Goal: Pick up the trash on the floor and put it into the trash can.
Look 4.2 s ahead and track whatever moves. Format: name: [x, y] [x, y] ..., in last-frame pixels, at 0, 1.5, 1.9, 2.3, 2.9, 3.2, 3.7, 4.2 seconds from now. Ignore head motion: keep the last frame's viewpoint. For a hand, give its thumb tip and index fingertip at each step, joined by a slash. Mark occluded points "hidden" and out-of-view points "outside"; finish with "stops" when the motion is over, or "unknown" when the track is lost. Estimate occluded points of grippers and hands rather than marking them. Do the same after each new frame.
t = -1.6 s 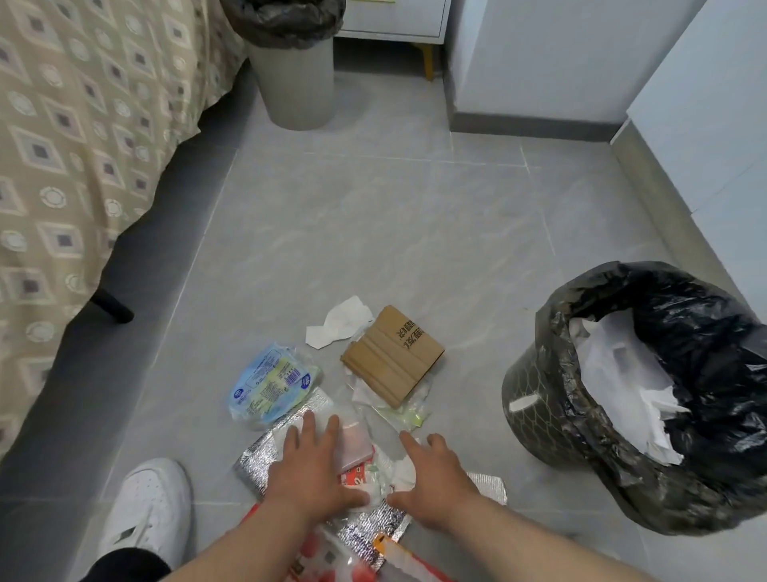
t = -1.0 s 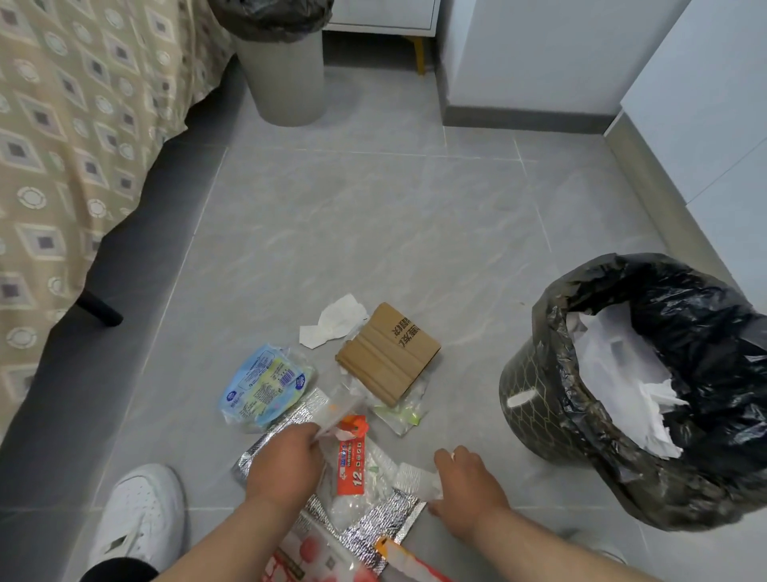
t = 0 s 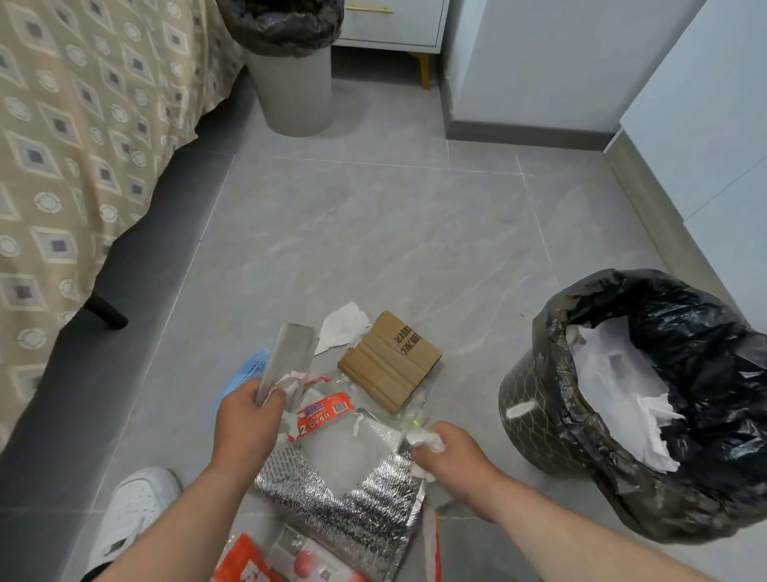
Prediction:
clear plastic wrapper with crumpled tissue: [288, 364] hidden outside outside outside outside hidden hidden
silver foil insulated bag: [345, 490] hidden hidden hidden outside [712, 327] [620, 334] [632, 338]
left hand: [280, 389]/[283, 403] [730, 239]/[680, 283] [728, 377]/[713, 391] outside/[680, 308] [662, 456]/[572, 332] [673, 447]/[575, 330] [661, 441]/[577, 325] [652, 437]/[567, 327]

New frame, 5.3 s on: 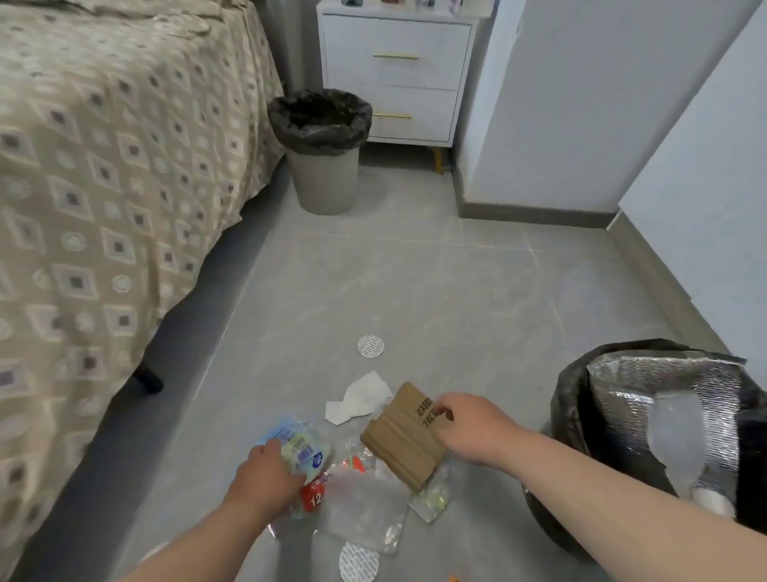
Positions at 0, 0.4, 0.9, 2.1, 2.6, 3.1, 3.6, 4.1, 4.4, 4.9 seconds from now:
blue and green wipes packet: [300, 446] [295, 457] [294, 466] [729, 455] [666, 507] stops
brown cardboard piece: [407, 434] [406, 434] [408, 430] outside outside [719, 430] [662, 468] [718, 451] stops
left hand: [302, 470]/[280, 445] [292, 461]/[266, 454] [273, 459]/[272, 459] [723, 442]/[731, 432] outside outside/[640, 469] [679, 545]/[607, 442] [377, 563]/[359, 514] outside/[347, 521] [371, 578]/[363, 482]
right hand: [439, 424]/[430, 424] [423, 416]/[435, 410] [417, 426]/[430, 418] outside outside outside [714, 512]/[728, 456] [582, 457]/[574, 428] [475, 571]/[468, 553] outside

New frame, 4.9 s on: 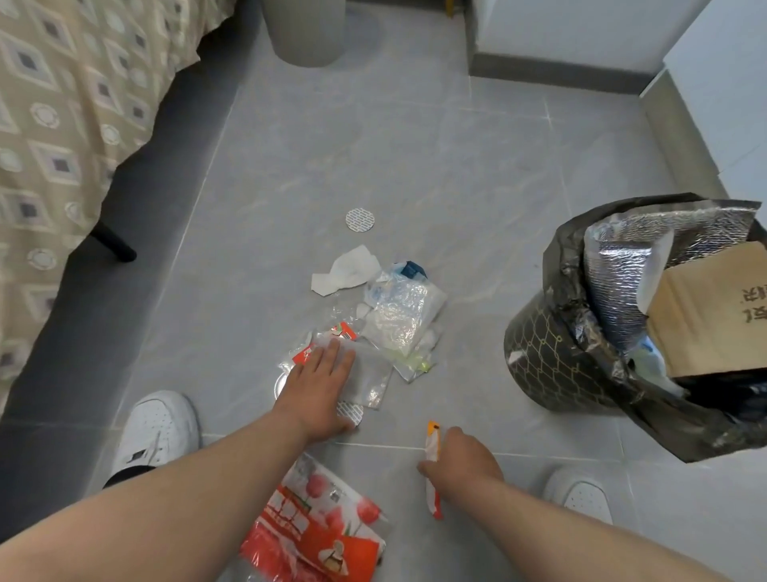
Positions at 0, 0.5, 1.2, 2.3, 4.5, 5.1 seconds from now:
clear plastic pouch: [357, 374] [358, 385] [350, 342] [742, 277] hidden hidden
orange and white wrapper strip: [433, 468] [433, 470] [412, 421] [764, 226] hidden hidden
clear wrapper with red 12 label: [318, 346] [318, 346] [318, 346] [318, 346] [326, 376] [432, 312]
translucent white plastic bag: [403, 312] [403, 312] [403, 312] [403, 312] [402, 311] [638, 158]
left hand: [357, 420]/[351, 343] [329, 403]/[339, 373] [331, 356]/[328, 371] outside [317, 370]/[307, 366] [438, 299]/[436, 299]
right hand: [419, 462]/[443, 446] [434, 446]/[439, 441] [418, 400]/[419, 400] outside [415, 304]/[421, 305] [664, 140]/[661, 124]

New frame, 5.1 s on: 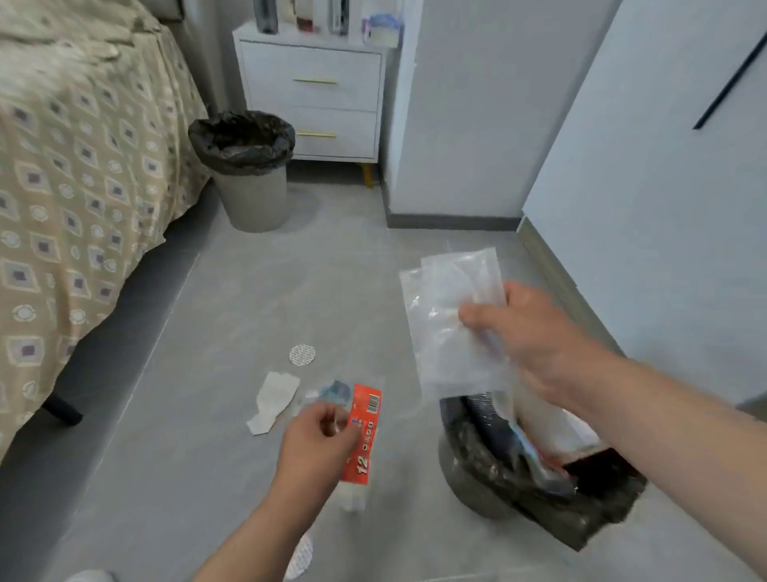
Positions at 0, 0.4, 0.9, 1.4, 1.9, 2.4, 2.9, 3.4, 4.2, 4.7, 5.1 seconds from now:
clear wrapper with red 12 label: [361, 438] [548, 432] [526, 459] stops
translucent white plastic bag: [455, 322] [665, 327] [568, 411] [543, 413] stops
white paper tissue: [273, 401] [273, 401] [273, 401] [273, 401] [273, 401] [273, 401] [277, 401] [273, 422] [481, 393] [599, 451] hidden
blue-white wrapper and green-edged clear bag: [330, 398] [330, 398] [330, 398] [330, 398] [330, 398] [324, 427] [342, 445] [337, 424] [577, 302] [652, 344] [581, 387]
left hand: [351, 431]/[347, 433] [569, 423]/[558, 417] [560, 510]/[504, 446] [526, 478]/[506, 424] [287, 449]/[284, 423] [280, 441]/[273, 401] [267, 425]/[275, 409] [264, 433]/[263, 442] [502, 421]/[503, 427] [611, 449]/[592, 417] [536, 480]/[500, 423]
right hand: [458, 317]/[453, 308] [678, 320]/[682, 312] [597, 401]/[615, 377] [531, 449]/[523, 451] [346, 396]/[338, 383] [339, 479]/[316, 404] [343, 471]/[346, 432] [358, 444]/[349, 452] [600, 342]/[599, 340] [672, 375]/[670, 364] [568, 448]/[570, 378]

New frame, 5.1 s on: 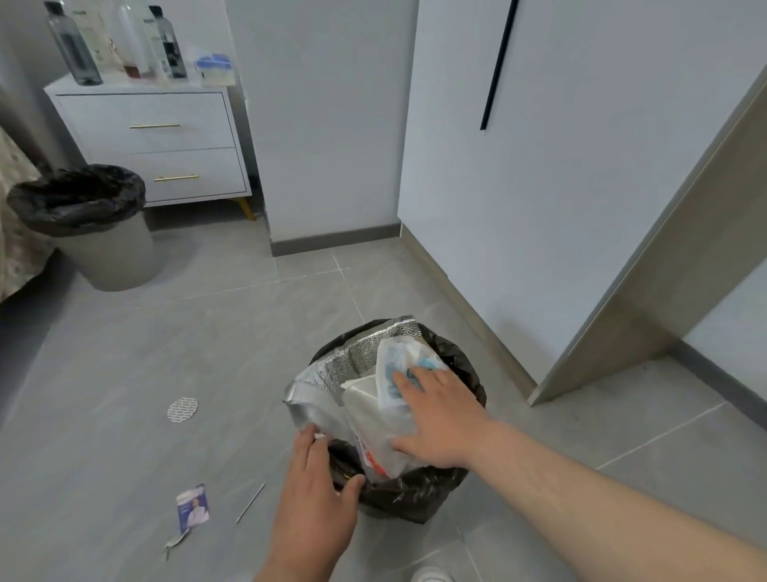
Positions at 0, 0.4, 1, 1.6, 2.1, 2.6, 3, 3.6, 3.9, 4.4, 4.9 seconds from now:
blue-white wrapper and green-edged clear bag: [405, 374] [388, 410] stops
small purple sachet: [192, 506] [192, 506] [192, 506] [186, 504] [185, 524] [186, 524] [181, 526] [179, 527] [165, 525] [178, 449] [387, 404]
round printed foil seal: [182, 409] [182, 409] [182, 409] [182, 409] [182, 409] [217, 455] [226, 462] [252, 511] [235, 502] [257, 412] [440, 380]
cotton swab: [251, 503] [251, 503] [251, 503] [251, 503] [251, 503] [251, 503] [251, 503] [243, 518] [220, 493] [229, 384] [426, 349]
left hand: [365, 474]/[331, 429] [362, 477]/[338, 418] outside [156, 541]/[189, 495] [153, 577]/[158, 560] [160, 523]/[173, 505] [169, 529]/[161, 515] [165, 534]/[162, 521] [155, 540]/[149, 543] [174, 466]/[179, 463] [388, 408]/[380, 389]
right hand: [390, 435]/[395, 369] [372, 449]/[379, 424] [209, 438]/[210, 439] [180, 424]/[164, 405] [201, 448]/[194, 437] [217, 453]/[213, 452] [218, 472]/[223, 463] [255, 503]/[249, 504] [231, 502]/[222, 503] [229, 419]/[226, 407] [422, 376]/[422, 363]

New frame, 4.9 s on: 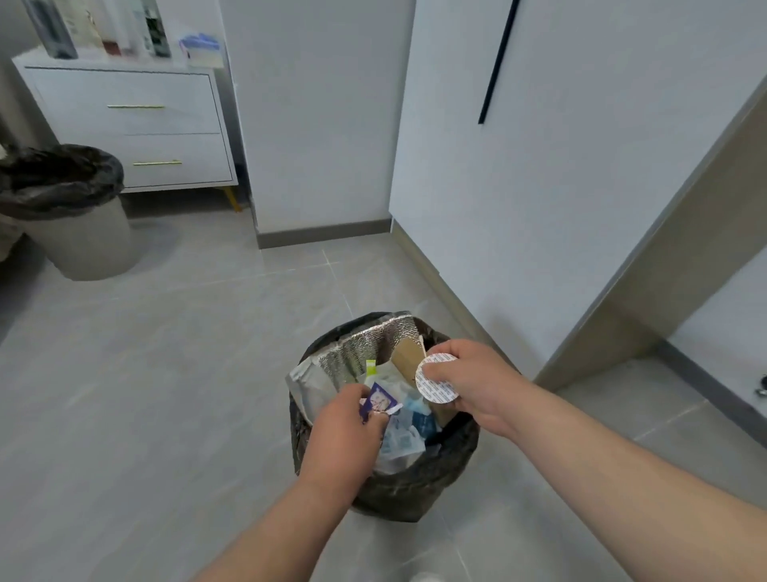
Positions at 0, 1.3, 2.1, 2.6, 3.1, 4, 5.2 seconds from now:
small purple sachet: [381, 402] hidden [359, 432] [359, 432] [359, 432] hidden hidden
round printed foil seal: [437, 378] hidden [373, 458] [373, 458] [373, 458] hidden hidden
round printed foil seal: outside outside outside outside [184, 579] [469, 369] [432, 378]
red and orange fruit-print packaging: hidden outside outside outside outside [390, 464] [402, 393]
left hand: [383, 407]/[375, 387] [117, 544]/[136, 523] outside outside outside [354, 416]/[345, 403] [409, 432]/[392, 401]
right hand: [419, 373]/[419, 360] [165, 456]/[169, 437] outside outside [175, 575]/[188, 568] [484, 366]/[491, 373] [443, 383]/[443, 384]

